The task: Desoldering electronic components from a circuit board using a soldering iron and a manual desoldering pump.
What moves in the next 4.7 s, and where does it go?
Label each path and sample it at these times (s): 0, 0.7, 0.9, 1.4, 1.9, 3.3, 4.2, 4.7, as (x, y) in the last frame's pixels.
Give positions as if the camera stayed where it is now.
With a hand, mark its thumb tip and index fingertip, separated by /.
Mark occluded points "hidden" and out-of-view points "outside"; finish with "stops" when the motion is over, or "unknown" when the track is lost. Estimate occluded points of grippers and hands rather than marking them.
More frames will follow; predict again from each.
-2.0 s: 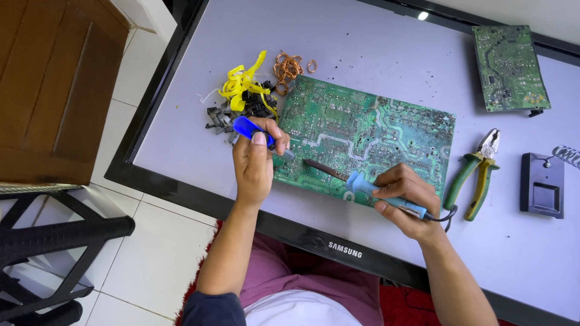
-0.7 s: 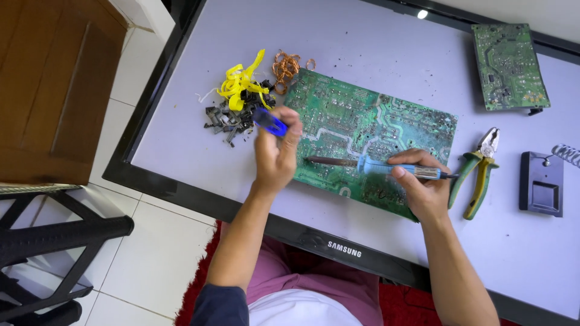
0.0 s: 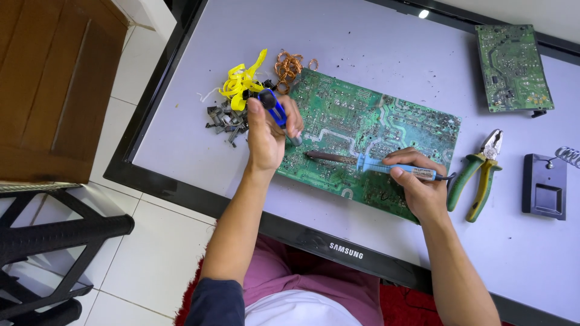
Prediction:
blue desoldering pump: (277, 113) (299, 102) (302, 107) (271, 119) (286, 124) (300, 104) (295, 129) (281, 129)
light blue soldering iron: (372, 164) (373, 168) (373, 170) (379, 165) (384, 161) (384, 163) (390, 164) (392, 164)
left hand: (247, 102)/(290, 128) (305, 109)/(324, 113) (307, 114)/(327, 112) (292, 121)/(286, 103) (306, 131)/(308, 122) (311, 106)/(327, 104) (317, 132)/(315, 118) (300, 129)/(299, 119)
right hand: (392, 167)/(390, 161) (394, 182)/(387, 168) (392, 189)/(386, 172) (404, 162)/(395, 162) (416, 154)/(404, 160) (414, 159)/(402, 162) (424, 158)/(409, 161) (434, 153)/(411, 159)

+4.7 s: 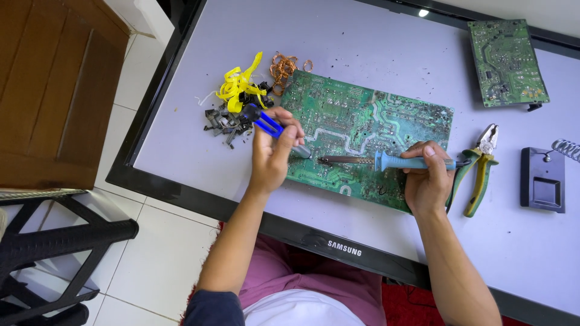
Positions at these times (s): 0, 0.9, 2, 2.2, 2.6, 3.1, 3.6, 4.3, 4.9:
blue desoldering pump: (275, 129) (292, 126) (295, 134) (293, 135) (274, 126) (304, 121) (305, 107) (299, 113) (303, 121)
light blue soldering iron: (388, 161) (389, 163) (401, 165) (401, 157) (398, 151) (393, 151) (394, 152) (400, 154) (407, 155)
left hand: (294, 129)/(292, 119) (303, 129)/(318, 120) (319, 136)/(314, 120) (315, 136)/(313, 125) (274, 124)/(291, 118) (306, 116)/(317, 138) (313, 111)/(328, 108) (325, 120)/(318, 102) (324, 124)/(319, 118)
right hand: (429, 149)/(406, 156) (433, 151)/(406, 158) (441, 152)/(421, 161) (445, 140)/(423, 148) (436, 141)/(421, 143) (424, 140)/(415, 143) (423, 139)/(416, 147) (432, 139)/(424, 147) (446, 142)/(436, 151)

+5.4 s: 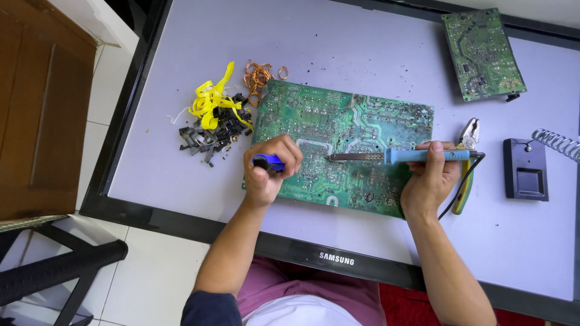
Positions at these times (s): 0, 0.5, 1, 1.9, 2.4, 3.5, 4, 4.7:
blue desoldering pump: (273, 164) (276, 143) (276, 142) (295, 143) (275, 160) (276, 136) (293, 136) (279, 147)
left hand: (253, 171)/(290, 177) (287, 142)/(303, 143) (301, 142)/(288, 124) (316, 146)/(313, 134) (256, 165)/(293, 171) (302, 134)/(286, 117) (316, 137)/(310, 121) (268, 154)/(298, 152)
right hand: (440, 143)/(429, 151) (435, 145)/(426, 150) (423, 147)/(420, 152) (428, 148)/(425, 153) (427, 144)/(424, 150) (429, 147)/(420, 154) (438, 144)/(431, 154) (425, 143)/(425, 145)

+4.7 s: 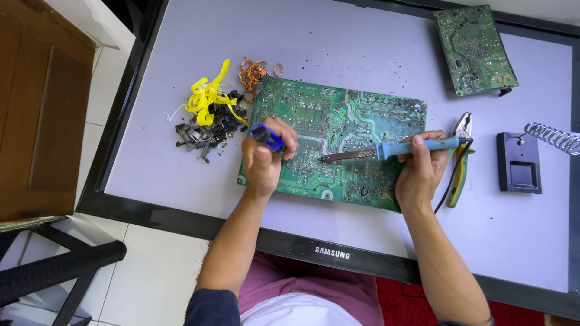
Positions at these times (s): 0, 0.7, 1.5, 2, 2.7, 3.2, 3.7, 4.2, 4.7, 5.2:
blue desoldering pump: (272, 140) (291, 127) (274, 133) (282, 136) (259, 132) (269, 147) (288, 122) (254, 127) (282, 137) (283, 140)
light blue soldering iron: (391, 149) (386, 153) (384, 160) (394, 159) (388, 157) (383, 156) (383, 155) (383, 157) (386, 157) (394, 156)
left hand: (261, 147)/(292, 145) (300, 133)/(318, 132) (298, 135)/(288, 117) (306, 138)/(299, 122) (273, 136)/(281, 128) (258, 138)/(292, 163) (295, 129)/(314, 117) (278, 128)/(265, 105) (307, 137)/(300, 120) (308, 141)/(306, 131)
right hand: (418, 137)/(419, 140) (416, 142)/(417, 143) (408, 154)/(414, 153) (421, 151)/(425, 150) (416, 146)/(417, 148) (411, 144)/(412, 145) (408, 145)/(411, 146) (409, 145)/(413, 148) (417, 143)/(417, 148) (428, 142)/(428, 147)

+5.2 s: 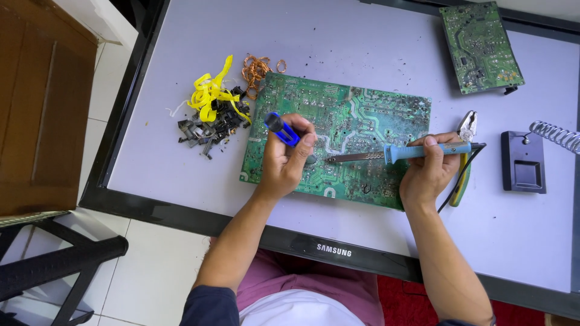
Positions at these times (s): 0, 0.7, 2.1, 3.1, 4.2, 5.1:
blue desoldering pump: (287, 135) (270, 140) (287, 135) (257, 139) (276, 128) (280, 133)
left hand: (312, 137)/(310, 126) (264, 136)/(286, 158) (314, 139)/(305, 121) (228, 132)/(272, 158) (299, 128)/(289, 114) (306, 132)/(302, 126)
right hand: (433, 139)/(432, 144) (419, 138)/(420, 142) (426, 153)/(427, 151) (426, 140)/(422, 145) (419, 133)/(419, 143) (424, 133)/(422, 143)

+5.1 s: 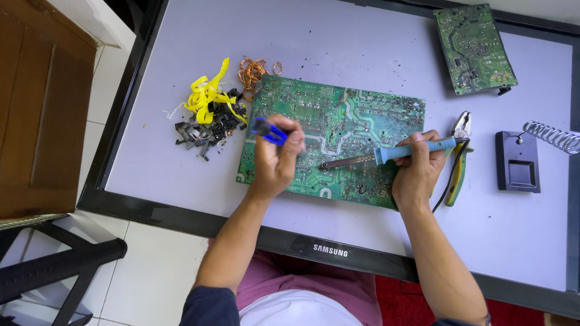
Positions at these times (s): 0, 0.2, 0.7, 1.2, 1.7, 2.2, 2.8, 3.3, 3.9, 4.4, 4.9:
blue desoldering pump: (275, 135) (258, 135) (253, 136) (252, 135) (252, 135) (259, 115) (310, 74) (315, 78) (325, 81) (315, 65) (325, 71)
light blue soldering iron: (389, 154) (388, 160) (403, 140) (395, 138) (396, 138) (388, 144) (376, 164) (384, 157) stops
left hand: (300, 135)/(297, 128) (280, 132)/(275, 126) (270, 127)/(266, 124) (272, 125)/(267, 123) (274, 126)/(266, 123) (283, 108)/(273, 94) (334, 75)/(326, 60) (340, 82)/(331, 69) (333, 85)/(345, 85) (337, 67)/(330, 53) (344, 76)/(341, 66)
right hand: (418, 135)/(416, 144) (407, 135)/(407, 151) (432, 123)/(419, 135) (410, 127)/(403, 134) (411, 128)/(407, 138) (398, 135)/(400, 149) (377, 164)/(387, 179) (393, 155)/(401, 169) (391, 151)/(397, 168) (394, 155)/(403, 169) (397, 154)/(406, 169)

